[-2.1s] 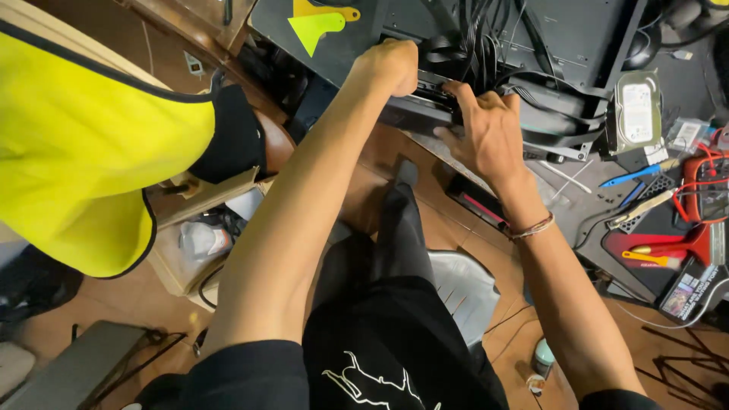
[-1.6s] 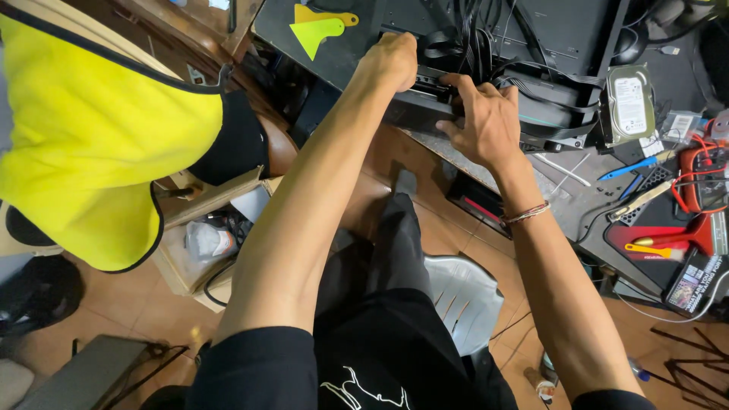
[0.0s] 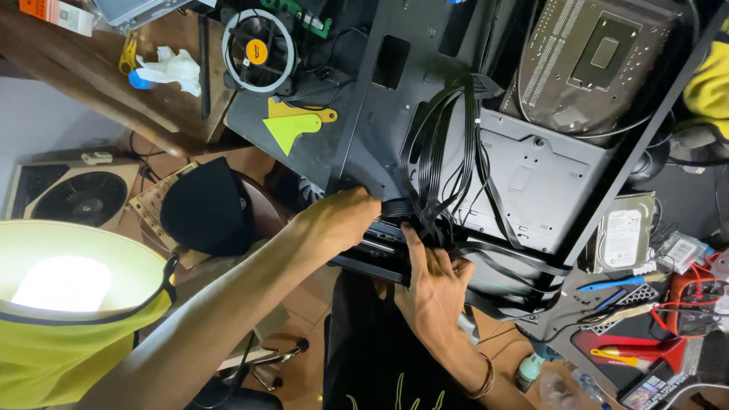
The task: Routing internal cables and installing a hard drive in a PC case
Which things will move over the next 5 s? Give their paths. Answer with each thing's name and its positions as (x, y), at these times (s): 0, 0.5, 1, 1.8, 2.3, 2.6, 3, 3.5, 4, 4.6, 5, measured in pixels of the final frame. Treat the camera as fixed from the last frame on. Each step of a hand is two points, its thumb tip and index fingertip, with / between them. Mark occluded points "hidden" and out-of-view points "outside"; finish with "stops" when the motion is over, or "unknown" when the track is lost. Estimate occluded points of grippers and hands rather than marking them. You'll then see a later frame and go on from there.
looped black ribbon drive cable: (395, 208) (395, 208) (397, 210) (393, 217) (396, 221) (392, 239) (387, 249) (393, 243) (397, 230) (399, 223) (400, 216)
left hand: (344, 217)/(362, 227) (345, 220)/(364, 228) (356, 266)/(372, 222) (352, 270)/(380, 229) (345, 276)/(376, 231) (334, 298)/(368, 252) (340, 322)/(375, 255) (384, 302)/(378, 261) (388, 290)/(378, 247) (391, 289)/(380, 241) (391, 282)/(381, 228)
right hand: (381, 277)/(408, 225) (391, 276)/(411, 224) (404, 275)/(409, 225) (391, 298)/(419, 249) (415, 306)/(410, 244) (417, 312)/(407, 257) (415, 315)/(407, 255) (413, 318)/(411, 258) (405, 310)/(410, 254) (412, 305)/(411, 248) (413, 306)/(409, 249)

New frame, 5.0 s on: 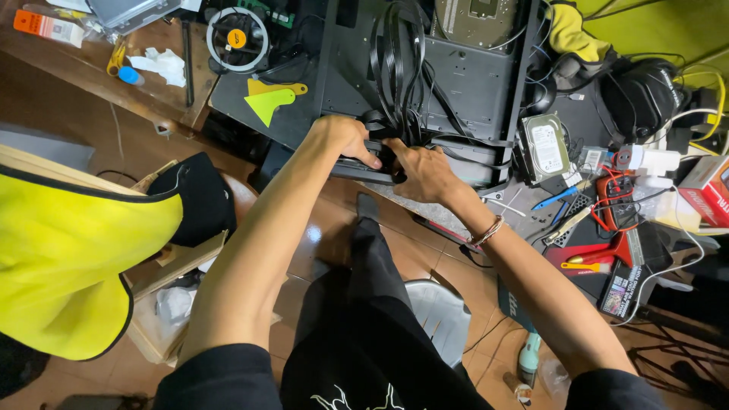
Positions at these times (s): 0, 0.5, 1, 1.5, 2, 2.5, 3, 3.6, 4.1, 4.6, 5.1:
left hand: (379, 173)/(361, 145) (382, 173)/(360, 151) (379, 166)/(361, 150) (377, 168)/(358, 149) (361, 167)/(358, 143) (363, 136)/(358, 135) (363, 139)/(357, 143) (368, 164)/(345, 139) (342, 154)/(340, 136) (327, 208)/(341, 209) (347, 235)/(353, 231)
right hand: (400, 190)/(387, 143) (398, 190)/(388, 144) (396, 189)/(388, 145) (394, 186)/(387, 142) (390, 186)/(388, 141) (401, 184)/(398, 156) (413, 165)/(421, 124) (413, 162)/(423, 123) (411, 164)/(421, 128) (345, 186)/(344, 143) (321, 154)/(336, 148)

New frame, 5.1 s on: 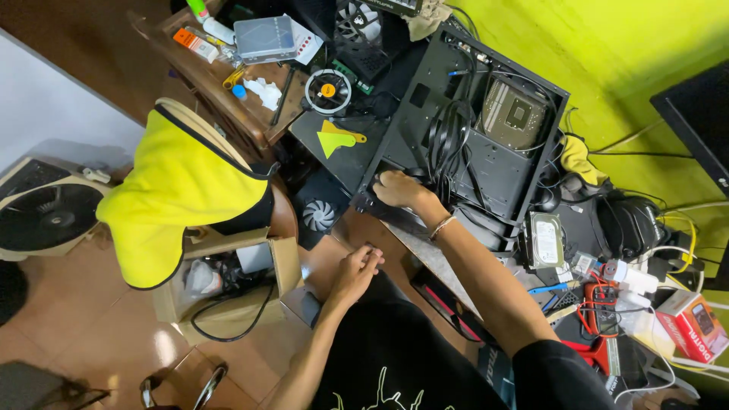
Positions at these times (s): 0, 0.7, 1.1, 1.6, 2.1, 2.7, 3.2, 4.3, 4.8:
left hand: (379, 254)/(382, 254) (387, 232)/(371, 210) (391, 237)/(372, 211) (386, 233)/(361, 204) (381, 219)/(375, 202) (382, 228)/(393, 189) (373, 212)/(378, 192) (432, 211)/(405, 186) (433, 212)/(407, 188)
right hand: (372, 187)/(382, 189) (385, 173)/(381, 182) (390, 169)/(382, 180) (381, 196)/(388, 182) (409, 241)/(419, 210) (416, 244)/(422, 209) (419, 230)/(425, 197) (456, 183)/(471, 153) (456, 181)/(472, 152)

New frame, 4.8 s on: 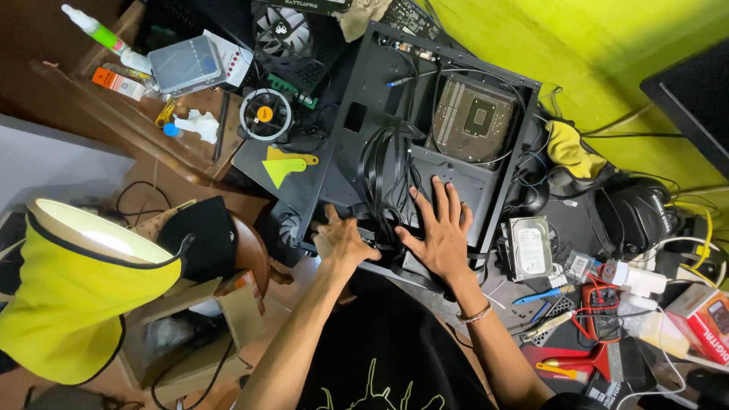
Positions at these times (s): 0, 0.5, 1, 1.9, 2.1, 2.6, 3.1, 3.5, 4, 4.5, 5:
left hand: (380, 257)/(352, 229) (381, 257)/(350, 231) (381, 258)/(351, 230) (358, 245)/(342, 218) (352, 258)/(345, 244) (340, 324)/(348, 297) (320, 367)/(326, 318) (300, 325)/(294, 294) (329, 276)/(322, 230) (334, 266)/(339, 240) (314, 267)/(323, 247)
right hand: (394, 230)/(413, 189) (396, 230)/(414, 190) (397, 230)/(414, 190) (395, 233)/(412, 193) (407, 233)/(416, 203) (372, 301)/(370, 292) (372, 392)/(305, 350) (343, 342)/(355, 317) (364, 269)/(373, 247) (356, 255)/(355, 241) (370, 245)/(364, 241)

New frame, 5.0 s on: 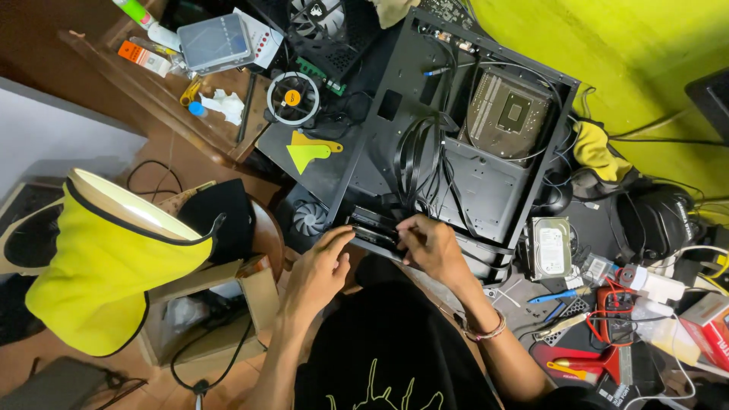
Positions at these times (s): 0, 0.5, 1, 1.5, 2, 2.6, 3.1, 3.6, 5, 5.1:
long flat black power cable: (481, 254) (481, 254) (481, 254) (481, 254) (481, 279) (531, 297) (558, 264) (537, 263) (571, 318) (572, 319)
left hand: (343, 257)/(353, 237) (354, 240)/(358, 226) (361, 223)/(359, 219) (425, 240)/(421, 225) (457, 278)/(470, 277) (532, 312)/(510, 313) (579, 269)/(572, 259) (535, 266)/(538, 267) (567, 358)/(531, 379) (569, 361)/(533, 381)
right hand: (400, 238)/(394, 234) (415, 227)/(408, 238) (446, 206)/(437, 197) (478, 209)/(482, 197) (545, 273)/(539, 264) (535, 258)/(529, 266) (536, 313)/(535, 310) (534, 301)/(530, 294) (587, 282)/(558, 297) (584, 283)/(559, 297)

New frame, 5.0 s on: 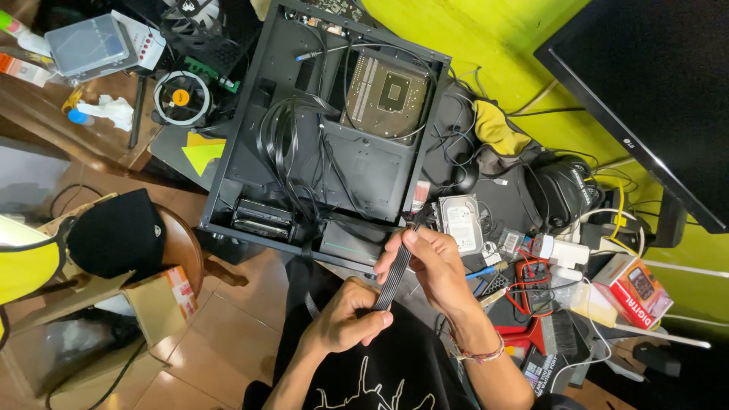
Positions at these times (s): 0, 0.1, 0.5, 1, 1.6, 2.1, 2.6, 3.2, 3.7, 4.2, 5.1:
long flat black power cable: (395, 273) (396, 274) (402, 248) (406, 195) (421, 111) (419, 89) (419, 83) (417, 86) (415, 94) (413, 94) (390, 148)
left hand: (393, 315)/(363, 343) (394, 318)/(364, 344) (381, 257)/(380, 286) (406, 215)/(401, 204) (407, 85)/(416, 65) (393, 64)/(402, 30) (411, 62)/(422, 41) (408, 58)/(416, 45) (406, 58)/(417, 27) (417, 101)/(414, 99) (340, 164)/(351, 155)
right hand: (405, 234)/(386, 254) (404, 235)/(388, 255) (425, 226)/(397, 219) (435, 167)/(428, 162) (451, 58)/(452, 56) (441, 52)/(441, 45) (453, 49)/(448, 46) (437, 49)/(438, 47) (420, 50)/(424, 54) (432, 50)/(437, 40) (422, 122)/(413, 126)

